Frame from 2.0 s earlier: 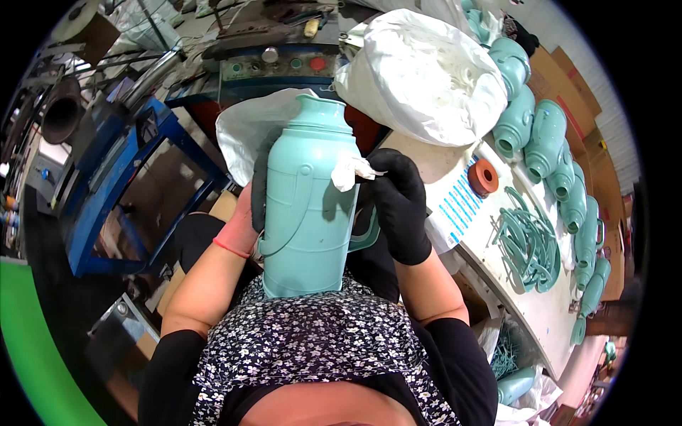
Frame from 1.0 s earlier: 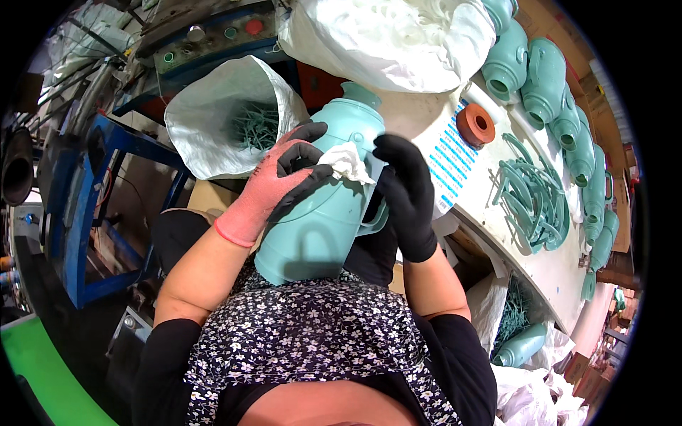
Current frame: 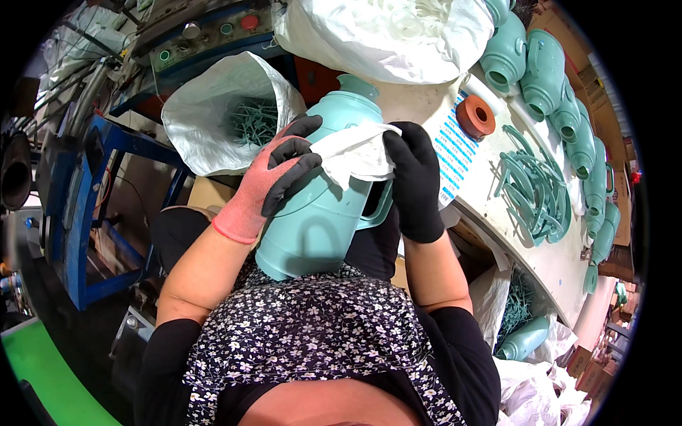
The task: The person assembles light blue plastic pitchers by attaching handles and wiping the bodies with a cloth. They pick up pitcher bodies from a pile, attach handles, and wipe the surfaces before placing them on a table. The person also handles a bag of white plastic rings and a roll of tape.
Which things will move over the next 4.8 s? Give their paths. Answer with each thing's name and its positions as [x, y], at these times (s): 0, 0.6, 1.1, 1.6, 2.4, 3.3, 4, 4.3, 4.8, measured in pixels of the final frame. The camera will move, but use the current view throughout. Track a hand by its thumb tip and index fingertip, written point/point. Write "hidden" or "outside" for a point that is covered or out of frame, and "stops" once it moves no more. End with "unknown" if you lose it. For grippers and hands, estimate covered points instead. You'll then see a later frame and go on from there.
white wiping cloth: [354, 153] [320, 157] [395, 163] [397, 169] [359, 168] [342, 198] [331, 190] [346, 172] [334, 205]
left hand: [315, 161]/[317, 159] [305, 168]/[320, 158] [306, 161]/[309, 124] [308, 151]/[303, 122] [308, 143]/[300, 121] [313, 145]/[305, 123] [312, 144]/[303, 124] [312, 151]/[306, 129] [313, 143]/[309, 124]
right hand: [388, 138]/[386, 129] [325, 190]/[324, 171] [397, 152]/[381, 150] [385, 176]/[383, 156] [365, 183]/[363, 170] [346, 220]/[338, 205] [339, 210]/[333, 198] [350, 187]/[350, 181] [342, 217]/[341, 208]

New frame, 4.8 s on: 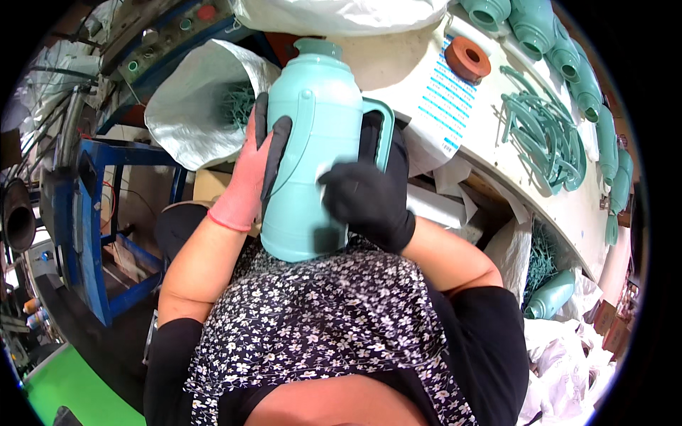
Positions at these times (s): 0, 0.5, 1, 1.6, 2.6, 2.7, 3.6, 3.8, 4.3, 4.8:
light blue plastic pitcher: [313, 151] [312, 150] [312, 155] [309, 157] [305, 160] [306, 161] [265, 170] [243, 179] [561, 43] hidden
white wiping cloth: [323, 176] [324, 130] [317, 125] [341, 143] [420, 152] [417, 138] hidden hidden hidden hidden
left hand: [288, 115]/[284, 96] [284, 117]/[277, 100] [288, 116]/[284, 99] [281, 117]/[277, 99] [273, 116]/[279, 102] [275, 119]/[278, 104] [212, 161]/[223, 141] [187, 183]/[186, 153] [259, 171]/[257, 103] [275, 174]/[275, 145]
right hand: [334, 187]/[331, 178] [328, 160]/[326, 149] [319, 151]/[321, 144] [346, 168]/[340, 156] [426, 148]/[429, 140] [422, 131]/[426, 124] [344, 248]/[333, 213] [322, 230]/[303, 202] [527, 117]/[524, 100] unknown

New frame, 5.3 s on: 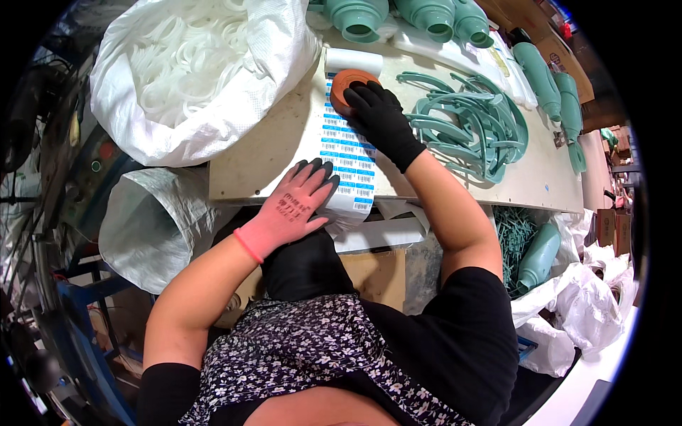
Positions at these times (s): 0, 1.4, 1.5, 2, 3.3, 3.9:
white sack of plastic rings: [202, 75] [198, 90] [197, 103] [192, 111] [195, 121] [188, 64]
strip of blue barcode labels: [350, 158] [342, 182] stops
left hand: [323, 218]/[332, 181] [151, 123]/[111, 130] [148, 132]/[107, 137] [110, 66]/[92, 54] [174, 238]/[161, 219] [188, 110]/[189, 120]
right hand: [351, 117]/[350, 96] [257, 57]/[262, 27] [278, 72]/[277, 45] [316, 86]/[295, 60] outside outside

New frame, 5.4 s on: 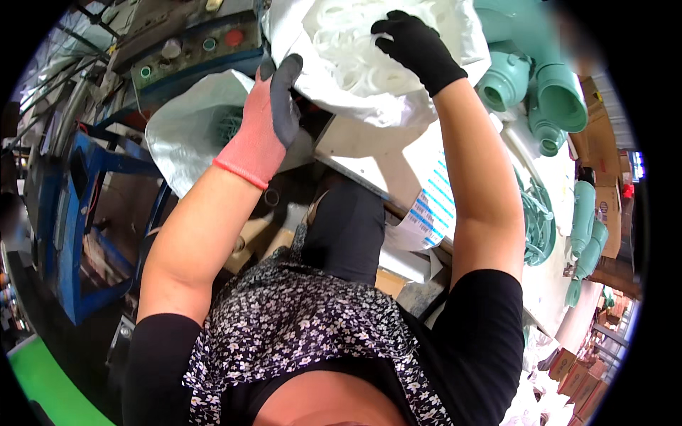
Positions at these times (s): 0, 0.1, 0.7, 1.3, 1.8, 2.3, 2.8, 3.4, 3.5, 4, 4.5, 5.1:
white sack of plastic rings: [373, 59] [372, 53] [383, 43] [374, 42] [374, 33] stops
left hand: [300, 84]/[292, 54] [301, 79]/[292, 52] [308, 99]/[315, 91] [267, 81]/[288, 63] [257, 166]/[267, 159] [260, 238]/[259, 233] [252, 231]/[251, 223] [266, 214]/[266, 207] [267, 214]/[266, 206] [267, 216]/[266, 207] [281, 240]/[285, 222] [382, 34]/[389, 7]
right hand: [380, 41]/[376, 30] [387, 42]/[380, 31] [436, 105]/[437, 95] [430, 127]/[426, 105] [366, 183]/[354, 160] [354, 254]/[339, 234] [340, 268]/[325, 244] [318, 235]/[312, 220] [317, 233]/[312, 218] [318, 225]/[315, 213] [333, 233]/[321, 214] [327, 220]/[320, 207]

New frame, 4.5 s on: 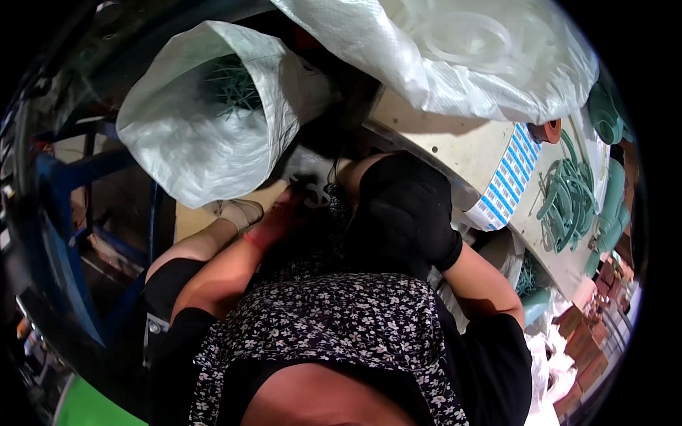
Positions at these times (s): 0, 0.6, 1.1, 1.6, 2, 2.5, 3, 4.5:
light blue plastic pitcher: hidden hidden [216, 400] [219, 359] [179, 395] outside outside outside
right hand: [387, 229]/[373, 209] [380, 213]/[372, 199] [396, 174]/[386, 159] [332, 177]/[309, 170] [262, 234]/[230, 202] [438, 235]/[421, 210] [312, 371]/[319, 356] [316, 397]/[311, 394]

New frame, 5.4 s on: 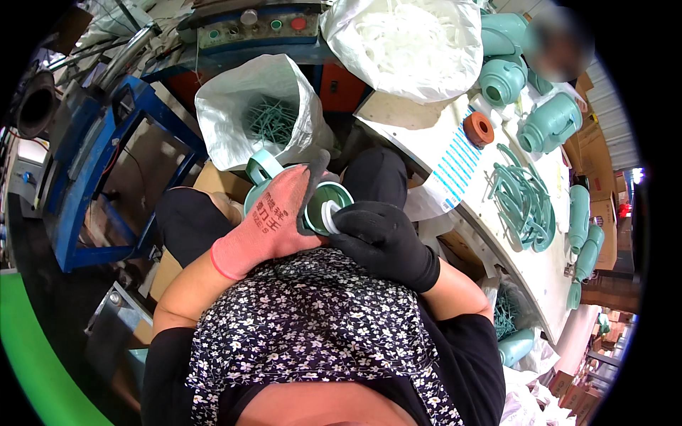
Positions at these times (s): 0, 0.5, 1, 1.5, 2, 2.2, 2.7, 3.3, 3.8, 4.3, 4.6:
light blue plastic pitcher: [290, 200] [287, 198] [330, 195] [315, 211] [315, 201] [304, 168] [354, 152] [317, 139] [320, 142] [294, 161] [305, 158]
blue barcode sticker: hidden hidden hidden hidden [446, 207] [436, 196] [374, 140] [289, 115] hidden hidden hidden
curved light blue plastic handle: hidden hidden hidden hidden hidden hidden hidden hidden hidden [531, 177] [551, 123]
left hand: [325, 237]/[328, 161] [337, 246]/[346, 186] [362, 263]/[400, 220] [255, 167]/[260, 150] [247, 148]/[252, 139] [227, 119]/[227, 99] [299, 116]/[308, 78] [201, 158]/[192, 130] [268, 133]/[252, 57] [215, 134]/[206, 89] [254, 142]/[212, 75]
right hand: [339, 245]/[335, 227] [349, 248]/[335, 237] [370, 258]/[369, 256] [434, 236]/[435, 227] [449, 216]/[452, 208] [461, 213]/[465, 205] [385, 145]/[389, 87] [389, 163]/[404, 134] [311, 200]/[299, 187] [523, 174]/[522, 169] [536, 145]/[547, 142]

